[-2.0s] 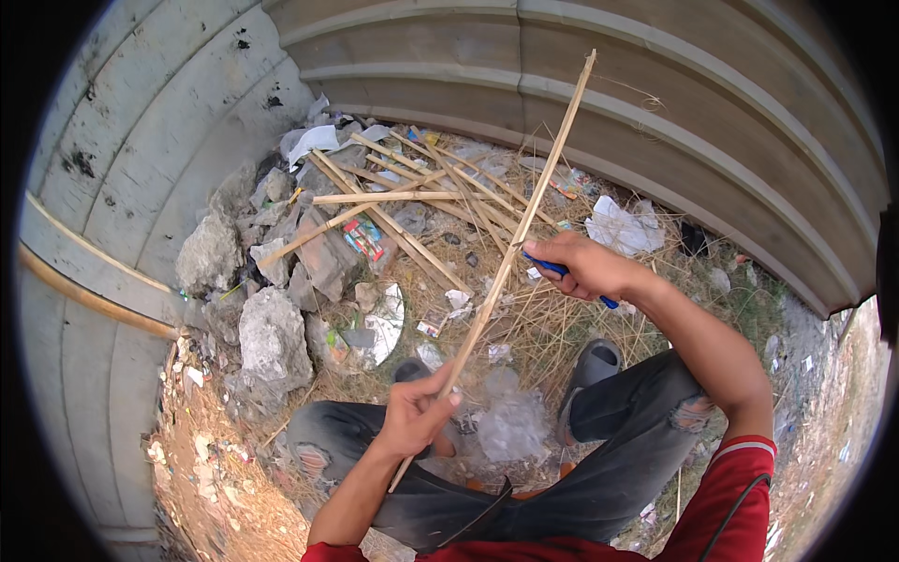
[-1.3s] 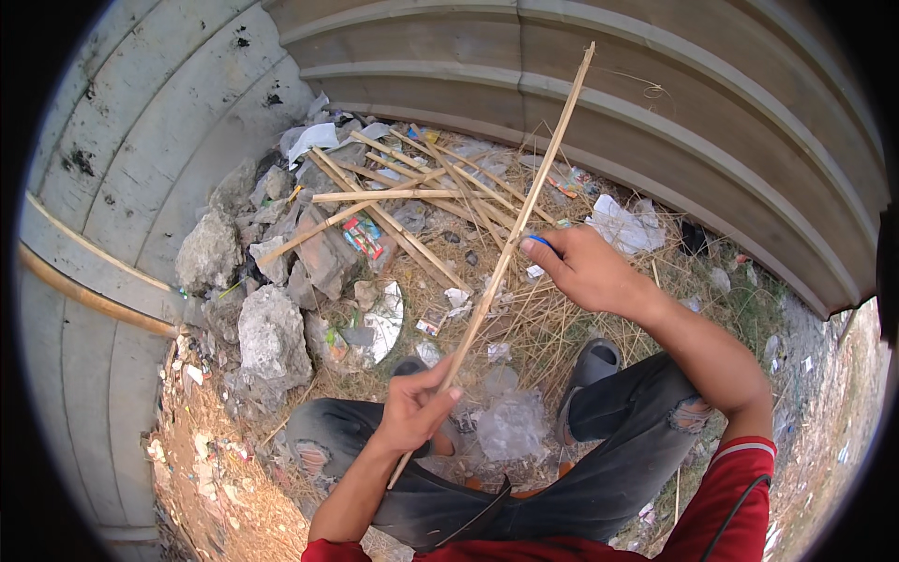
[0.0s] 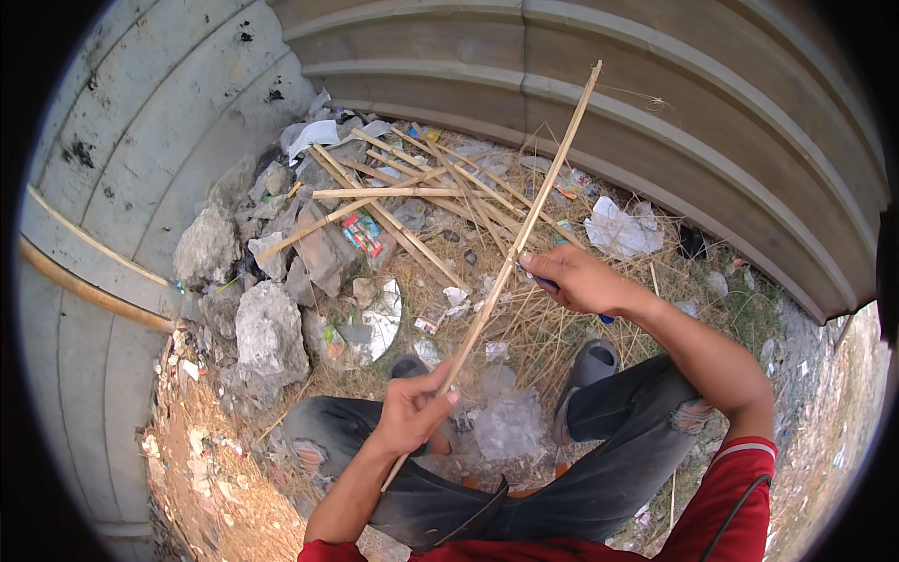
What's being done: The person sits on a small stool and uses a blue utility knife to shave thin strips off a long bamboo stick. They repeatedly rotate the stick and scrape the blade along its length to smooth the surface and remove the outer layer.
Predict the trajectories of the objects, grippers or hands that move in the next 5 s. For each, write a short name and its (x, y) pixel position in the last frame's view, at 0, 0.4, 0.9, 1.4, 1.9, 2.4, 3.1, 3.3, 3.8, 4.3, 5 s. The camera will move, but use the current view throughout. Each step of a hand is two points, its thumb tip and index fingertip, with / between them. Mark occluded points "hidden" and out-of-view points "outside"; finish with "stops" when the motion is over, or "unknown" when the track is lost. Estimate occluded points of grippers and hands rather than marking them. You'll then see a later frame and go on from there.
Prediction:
long bamboo stick: (506, 268) (503, 264) (507, 263) (506, 266) (505, 268) (507, 267) (509, 262) (507, 259) (498, 275) (491, 283) (484, 262)
blue utility knife: (563, 291) (550, 260) (565, 287) (562, 291) (560, 295) (557, 303) (557, 302) (537, 280) (550, 307) (547, 310) (543, 266)
left hand: (454, 398)/(459, 360) (453, 392)/(458, 355) (453, 395)/(459, 358) (453, 396)/(459, 357) (453, 398)/(460, 359) (453, 397)/(461, 359) (456, 394)/(464, 356) (455, 392)/(463, 354) (455, 390)/(462, 355) (451, 386)/(462, 354) (450, 377)/(455, 345)
right hand: (526, 259)/(554, 297) (522, 255)/(548, 279) (527, 247)/(558, 290) (527, 252)/(558, 293) (524, 261)/(560, 301) (519, 266)/(556, 308) (517, 268)/(555, 310) (508, 276)/(544, 306) (509, 272)/(546, 308) (502, 277)/(537, 308) (508, 271)/(523, 279)

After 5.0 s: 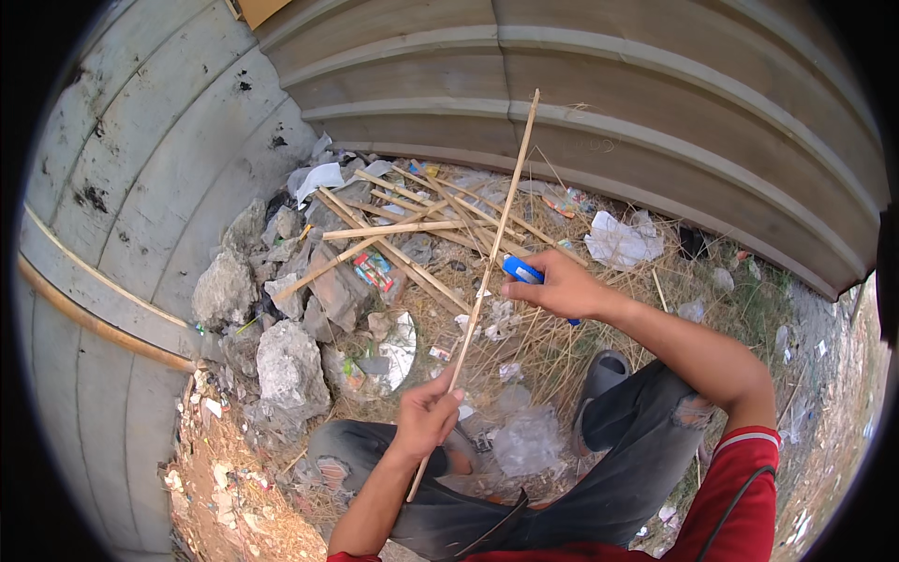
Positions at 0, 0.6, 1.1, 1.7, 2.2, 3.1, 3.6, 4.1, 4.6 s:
long bamboo stick: (483, 285) (360, 279) (377, 287) (391, 284) (393, 283) (371, 308) (347, 300) (343, 312) (339, 312)
blue utility knife: (537, 282) (558, 305) (565, 246) (529, 255) (533, 258) (547, 386) (518, 371) (517, 360) (527, 357)
left hand: (460, 393)/(463, 364) (388, 371)/(382, 342) (399, 377)/(395, 347) (409, 375)/(403, 347) (410, 375)/(405, 347) (389, 383)/(385, 352) (371, 379)/(368, 350) (362, 381)/(362, 354) (352, 386)/(358, 361)
right hand: (503, 291)/(520, 297) (543, 339)/(550, 332) (562, 248)/(548, 223) (545, 273)/(518, 229) (548, 274)/(522, 232) (542, 394)/(545, 388) (519, 373)/(518, 366) (517, 362)/(516, 354) (521, 359)/(531, 356)

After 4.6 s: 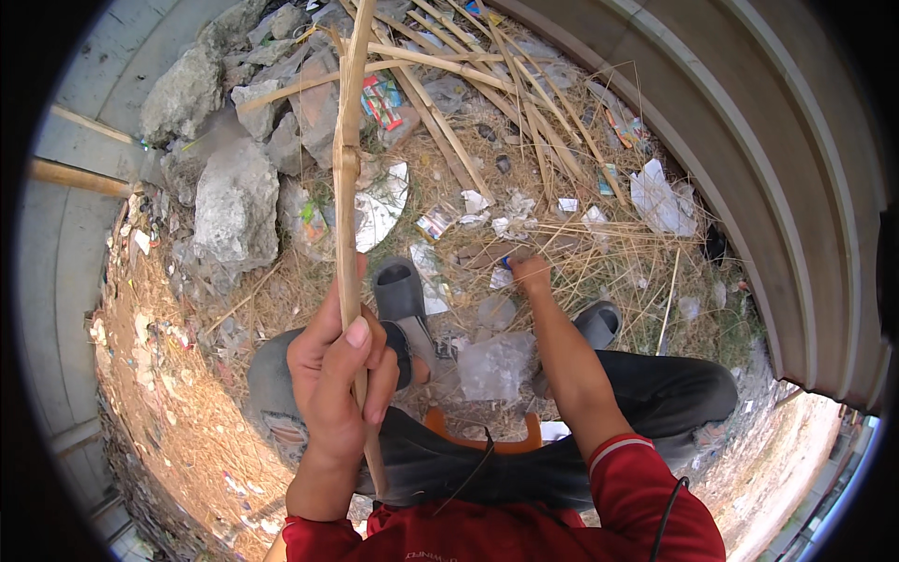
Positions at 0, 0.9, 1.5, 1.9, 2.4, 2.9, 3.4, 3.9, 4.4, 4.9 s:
long bamboo stick: (346, 169) (309, 178) (319, 163) (317, 161) (321, 164) (326, 167) (319, 174) (324, 157) (282, 146) (258, 174)
blue utility knife: (508, 263) (511, 282) (511, 276) (509, 273) (504, 272) (501, 264) (500, 263) (501, 258) hidden hidden
left hand: (350, 322)/(356, 261) (317, 314)/(334, 265) (328, 306)/(338, 252) (328, 305)/(337, 252) unknown
right hand: (502, 264)/(512, 263) (512, 281)/(506, 270) (514, 276)/(507, 262) (514, 277)/(505, 259) (510, 278)/(500, 258) (503, 263)/(513, 271) (502, 263)/(519, 271) (507, 256)/(514, 251) (492, 254)/(493, 253) (500, 258)/(513, 258)

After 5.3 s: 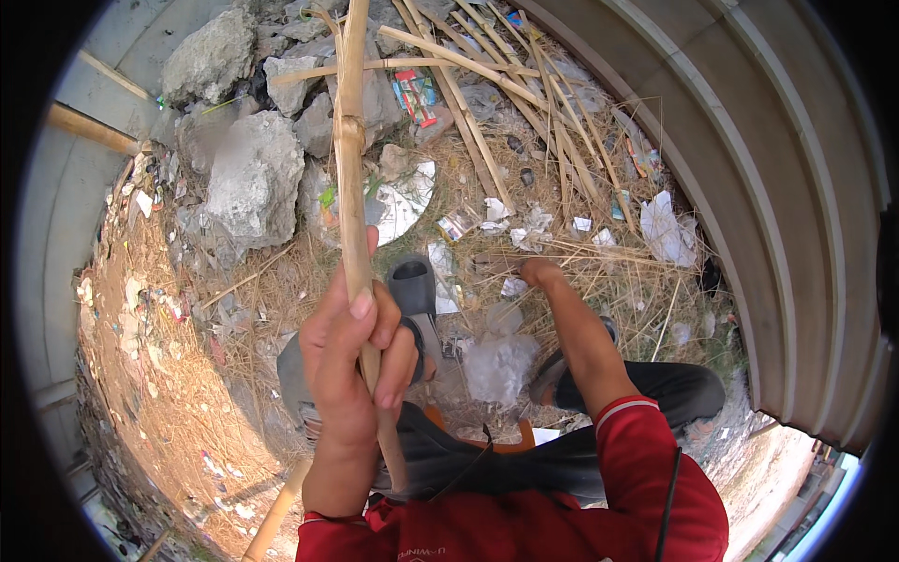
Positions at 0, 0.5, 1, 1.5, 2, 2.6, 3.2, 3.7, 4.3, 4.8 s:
long bamboo stick: (348, 143) (359, 139) (361, 129) (311, 138) (440, 146) (611, 202) (630, 199) (608, 184) (589, 173) (596, 178)
blue utility knife: hidden (550, 269) (531, 262) (524, 267) (533, 264) (694, 216) (707, 264) (696, 260) (690, 249) (691, 254)
left hand: (353, 295)/(369, 236) (365, 275)/(384, 225) (375, 265)/(389, 212) (325, 273)/(345, 217) (418, 284)/(426, 231) (555, 331)/(554, 277) (560, 327)/(561, 284) (555, 306)/(554, 264) (543, 295)/(545, 257) (548, 297)/(549, 257)
right hand: (518, 269)/(528, 271) (519, 268)/(526, 266) (512, 272)/(519, 269) (524, 272)/(530, 271) (521, 258)/(522, 262) (697, 213)/(675, 222) (711, 293)/(706, 224) (702, 285)/(702, 222) (703, 270)/(694, 219) (701, 276)/(692, 227)

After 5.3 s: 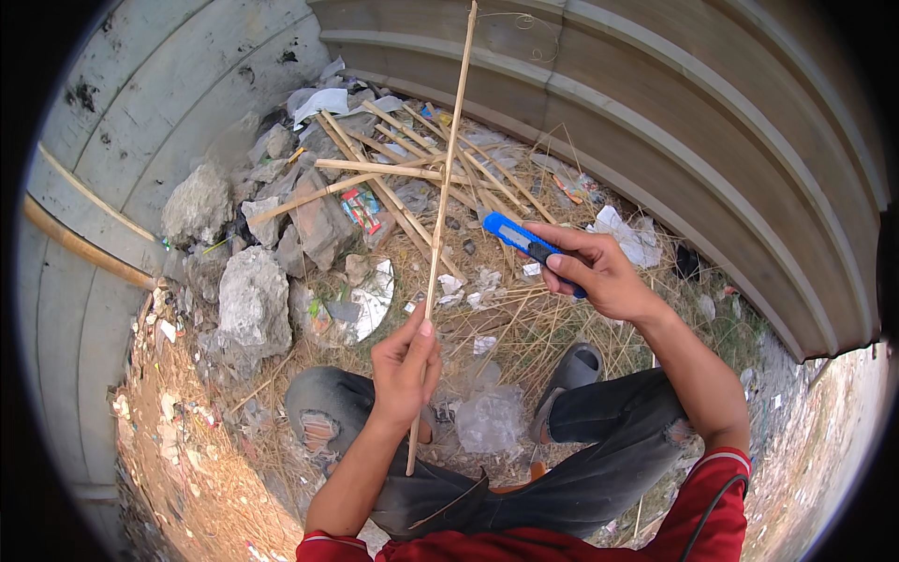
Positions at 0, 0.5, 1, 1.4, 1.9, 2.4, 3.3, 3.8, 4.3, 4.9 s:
long bamboo stick: (438, 229) (470, 231) (491, 238) (496, 245) (487, 246) (485, 248) stops
blue utility knife: (534, 250) (543, 234) (550, 237) (558, 242) (558, 251) (554, 251) (546, 248) stops
left hand: (425, 326)/(430, 301) (443, 337)/(450, 309) (457, 344)/(463, 314) (459, 347)/(467, 317) (450, 340)/(466, 320) (448, 339)/(463, 317) (439, 333)/(461, 316) (445, 338)/(462, 317) (449, 341)/(465, 322) (444, 337)/(462, 317)
right hand: (550, 262)/(527, 228) (558, 231)/(539, 211) (557, 232)/(544, 225) (558, 247)/(549, 235) (570, 257)/(542, 233) (562, 260)/(539, 239) (558, 251)/(532, 234) (547, 253)/(534, 235) (548, 249)/(537, 239) (567, 249)/(535, 234)

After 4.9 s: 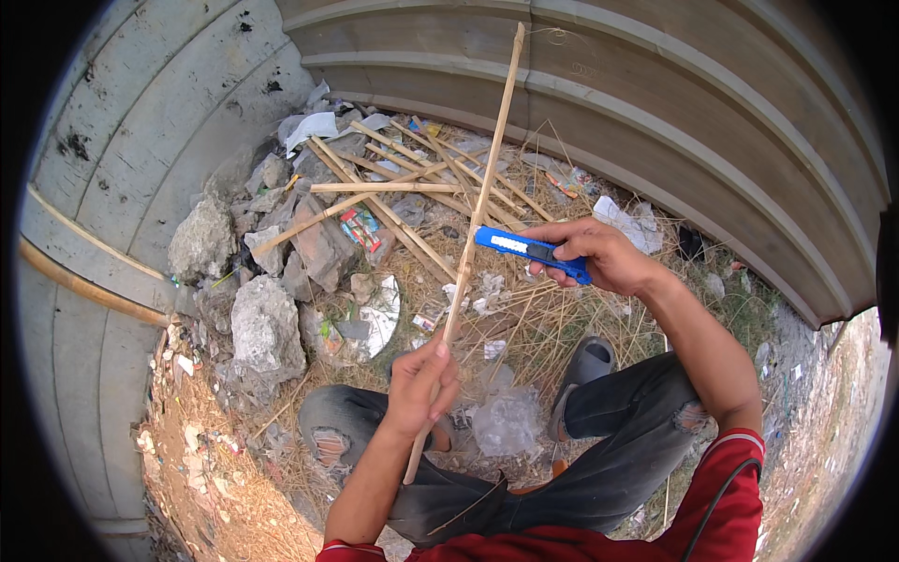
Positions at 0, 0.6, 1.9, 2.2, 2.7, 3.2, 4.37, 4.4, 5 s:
long bamboo stick: (469, 250) (472, 252) (473, 254) (477, 253) (498, 280) (477, 268) (388, 226) (384, 227) (373, 242)
blue utility knife: (531, 250) (531, 249) (528, 254) (532, 247) (539, 268) (517, 260) (500, 206) (499, 210) (473, 283)
left hand: (441, 346)/(459, 325) (444, 348)/(461, 327) (441, 345)/(462, 326) (446, 347)/(465, 327) (464, 362)/(462, 389) (440, 346)/(465, 340) (387, 312)/(404, 295) (388, 313)/(406, 299) (421, 307)/(434, 315)
right hand: (551, 247)/(520, 236) (542, 259)/(518, 237) (528, 254)/(520, 247) (533, 248)/(527, 241) (539, 267)/(532, 259) (518, 253)/(509, 262) (500, 207)/(492, 210) (501, 213)/(494, 215) (462, 277)/(470, 274)

